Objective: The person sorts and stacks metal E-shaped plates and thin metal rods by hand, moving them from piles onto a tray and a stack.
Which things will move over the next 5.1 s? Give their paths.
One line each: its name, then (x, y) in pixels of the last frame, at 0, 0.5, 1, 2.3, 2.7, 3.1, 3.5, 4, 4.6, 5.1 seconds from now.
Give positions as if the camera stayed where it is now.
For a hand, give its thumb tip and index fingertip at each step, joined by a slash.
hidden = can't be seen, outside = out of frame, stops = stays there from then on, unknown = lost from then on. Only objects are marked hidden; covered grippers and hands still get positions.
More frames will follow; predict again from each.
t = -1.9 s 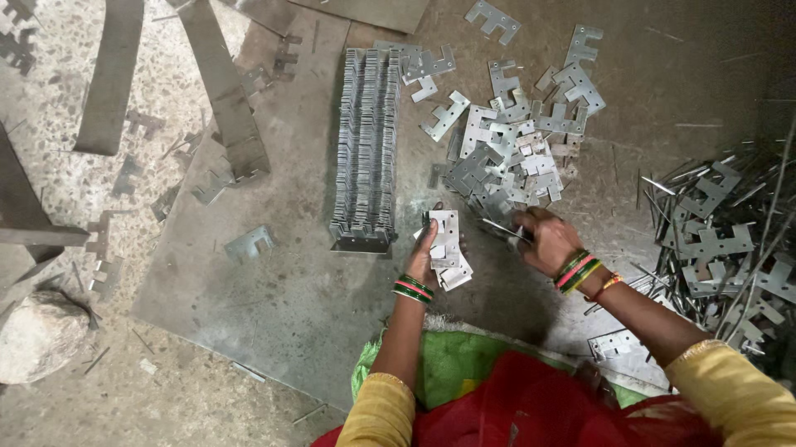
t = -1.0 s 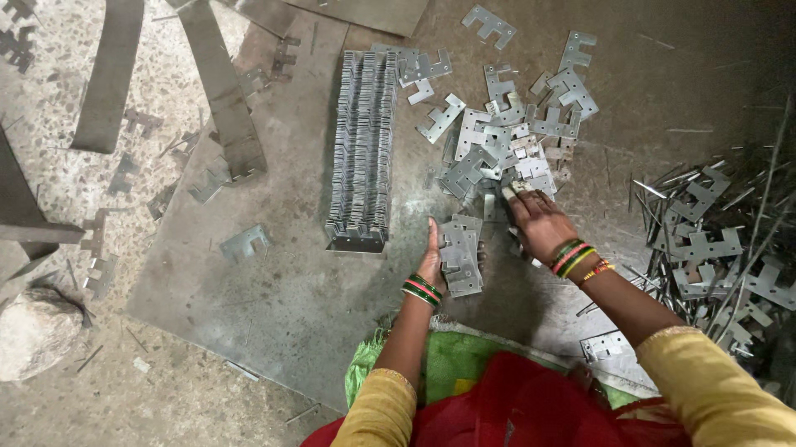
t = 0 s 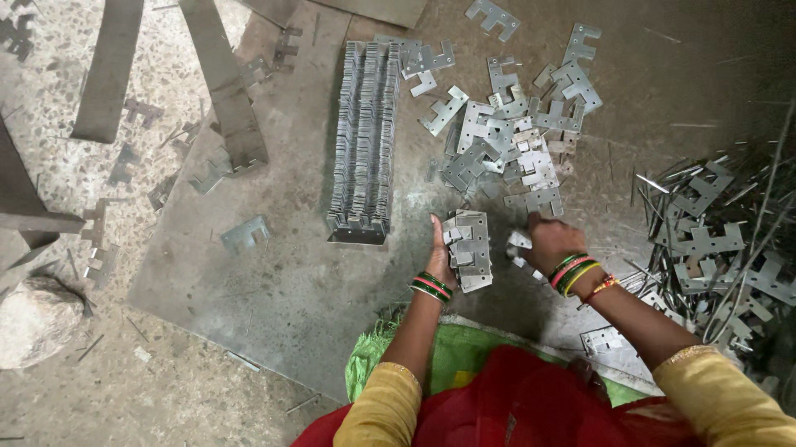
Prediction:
bunch of E-shaped metal plates: (469, 250) (471, 249) (468, 249) (470, 244) (473, 247) (437, 244) (348, 224) (357, 229) stops
left hand: (430, 215)/(473, 224) (436, 220)/(475, 225) (446, 227)/(467, 227) (444, 207)/(452, 192) (357, 244)/(357, 214) (319, 212)/(323, 202) (321, 214)/(327, 205) (334, 209)/(332, 203) (339, 217)/(330, 199) (340, 217)/(333, 203)
right hand: (519, 251)/(537, 226) (527, 226)/(527, 200) (515, 237)/(511, 205) (482, 266)/(482, 223) (490, 275)/(488, 247) (451, 259)/(445, 232) (358, 237)/(355, 206) (378, 242)/(354, 214) (370, 244)/(350, 218) (376, 251)/(352, 218)

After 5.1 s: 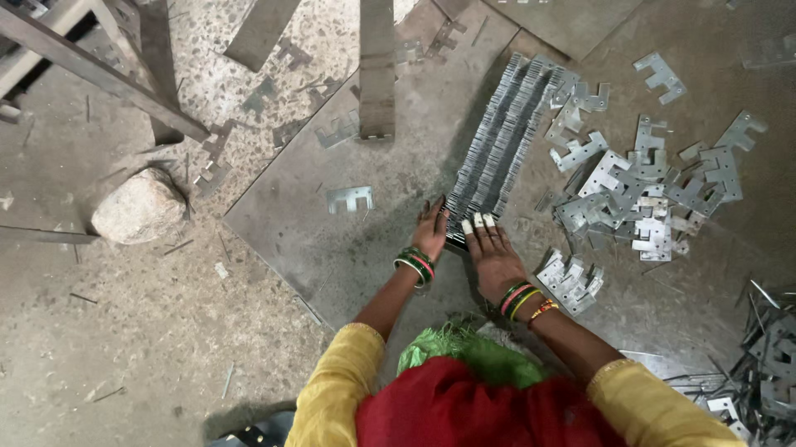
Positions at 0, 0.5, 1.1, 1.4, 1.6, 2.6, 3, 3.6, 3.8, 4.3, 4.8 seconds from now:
small stack of E-shaped metal plates: hidden hidden (498, 201) (530, 236) (511, 240) (496, 258) (511, 246) (555, 248) (523, 241) (540, 219) (486, 248)
left hand: (449, 214)/(444, 198) (448, 236)/(435, 222) (435, 205)/(430, 195) (445, 207)/(440, 194) (448, 213)/(442, 194) (458, 211)/(450, 191) (447, 201)/(445, 195) (447, 198)/(438, 183) (449, 198)/(444, 182) (454, 209)/(448, 195) (456, 211)/(448, 195)
right hand: (484, 267)/(474, 225) (481, 265)/(486, 236) (497, 223)/(502, 214) (530, 235)/(534, 233) (512, 236)/(517, 236) (512, 255)/(524, 241) (511, 246)/(515, 241) (543, 248)/(545, 244) (528, 245)/(531, 239) (525, 240)/(534, 229) (493, 262)/(497, 247)

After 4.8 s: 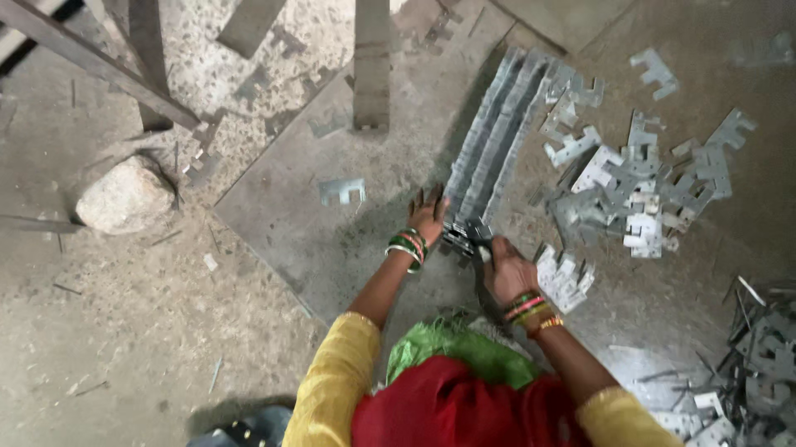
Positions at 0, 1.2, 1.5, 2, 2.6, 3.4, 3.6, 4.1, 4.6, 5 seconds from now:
long bent metal strip: (371, 60) (381, 41) (374, 57) (438, 213) (473, 238) (496, 148) (502, 143) (496, 148) (500, 140) (500, 140)
small stack of E-shaped metal plates: (480, 242) (516, 278) (511, 272) hidden hidden hidden hidden hidden hidden hidden
left hand: (450, 206)/(443, 190) (390, 149)/(383, 107) (377, 158)/(385, 151) (494, 372)/(507, 358) (495, 424)/(521, 415) (450, 271)/(467, 266) (441, 269)/(462, 263) (444, 259)/(462, 259) (504, 316)/(514, 313) (509, 293)/(526, 258)
right hand: (487, 255)/(491, 241) (524, 296)/(541, 264) (523, 283)/(540, 252) (450, 229)/(447, 220) (482, 293)/(481, 290) (550, 249)/(560, 229) (587, 265)/(591, 253) (592, 262)/(600, 251) (558, 292)/(574, 259) (567, 286)/(584, 259)

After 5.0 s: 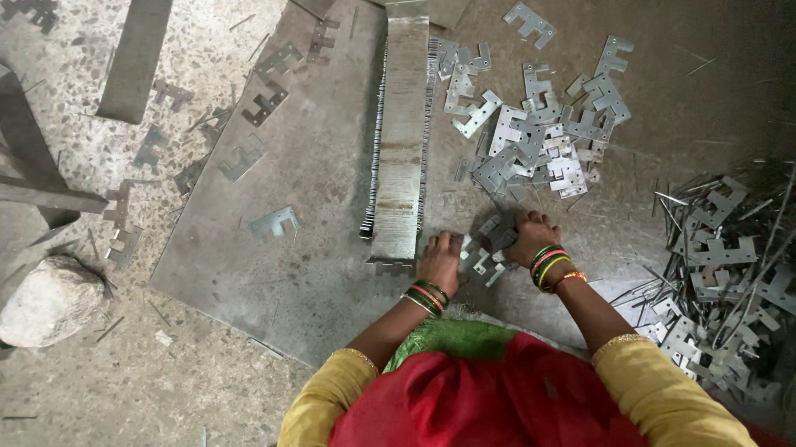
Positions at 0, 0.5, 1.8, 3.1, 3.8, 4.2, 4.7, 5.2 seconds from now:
bunch of E-shaped metal plates: hidden hidden hidden hidden (424, 281) (465, 239) (470, 208) (479, 219)
small stack of E-shaped metal plates: (488, 248) (483, 258) (490, 236) outside (416, 0) stops
left hand: (458, 277)/(462, 238) (467, 292)/(459, 227) (397, 265)/(399, 271) (393, 260)/(398, 263) (443, 286)/(432, 285) (485, 250)/(471, 249) (449, 184)/(472, 186) (460, 190)/(480, 191)
right hand: (508, 251)/(515, 220) (488, 281)/(495, 250) (504, 251)/(508, 234) (422, 17)/outside (543, 145)/(538, 113) (572, 159)/(549, 149) (533, 192)/(524, 174) (520, 194)/(513, 181)

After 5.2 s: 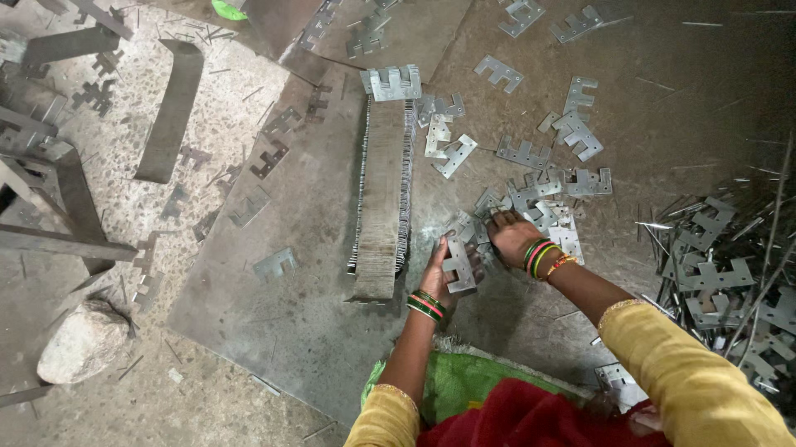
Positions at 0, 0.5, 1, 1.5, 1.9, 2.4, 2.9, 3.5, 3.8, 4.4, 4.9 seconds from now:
bunch of E-shaped metal plates: (459, 266) (465, 267) (473, 254) (472, 252) (466, 252) (460, 260) (447, 261) (455, 263) (461, 261) (461, 250) (463, 240)
E-shaped metal plate: hidden hidden hidden (518, 220) (494, 224) (538, 85) stops
E-shaped metal plate: hidden hidden hidden hidden hidden hidden (508, 209) (508, 202) (494, 216) (442, 94) (442, 94)
E-shaped metal plate: hidden hidden hidden hidden hidden hidden hidden hidden hidden (501, 232) (547, 77)
left hand: (438, 239)/(460, 240) (444, 233)/(470, 238) (445, 230)/(467, 225) (466, 248)/(461, 224) (458, 240)/(457, 223) (433, 232)/(460, 232) (418, 238)/(445, 237) (425, 237)/(454, 239) (433, 235)/(456, 238) (422, 226)/(462, 227) (426, 213)/(467, 217)
right hand: (502, 241)/(496, 229) (544, 246)/(521, 219) (518, 230)/(525, 220) (539, 222)/(538, 212) (514, 230)/(504, 216) (499, 228)/(512, 204) (476, 235)/(481, 214) (511, 218)/(512, 210) (502, 229)/(511, 214) (521, 251)/(521, 242) (514, 277)/(508, 256)

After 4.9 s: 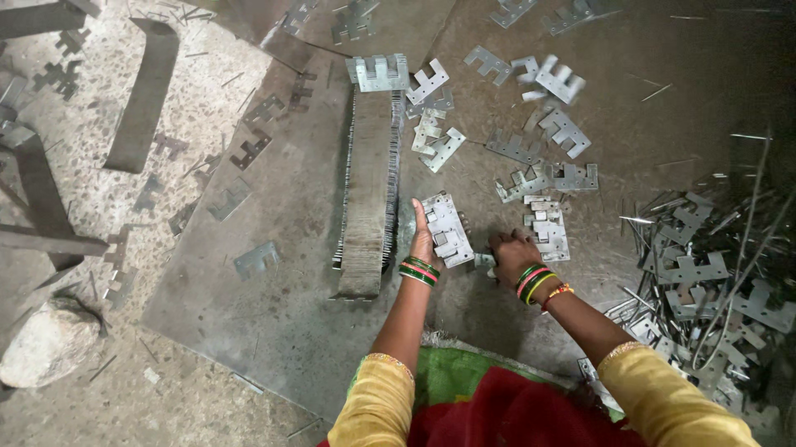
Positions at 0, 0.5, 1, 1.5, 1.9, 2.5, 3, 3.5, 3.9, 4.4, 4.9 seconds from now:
bunch of E-shaped metal plates: (446, 230) (459, 234) (474, 235) (478, 234) (478, 236) (480, 230) (476, 230) (472, 227) (478, 231) (479, 229) (464, 231)
left hand: (410, 203)/(450, 206) (431, 202)/(465, 210) (442, 199)/(477, 206) (451, 198)/(486, 209) (446, 199)/(483, 210) (441, 197)/(483, 205) (448, 204)/(477, 208) (450, 204)/(468, 205) (476, 211)/(483, 211) (455, 195)/(481, 202) (451, 205)/(467, 208)
right hand: (496, 267)/(491, 246) (514, 260)/(516, 244) (527, 225)/(530, 196) (556, 217)/(570, 208) (538, 233)/(549, 210) (525, 212)/(552, 199) (515, 207)/(525, 189) (510, 183)/(511, 165) (567, 197)/(561, 182) (545, 212)/(533, 189) (553, 192)/(539, 191)

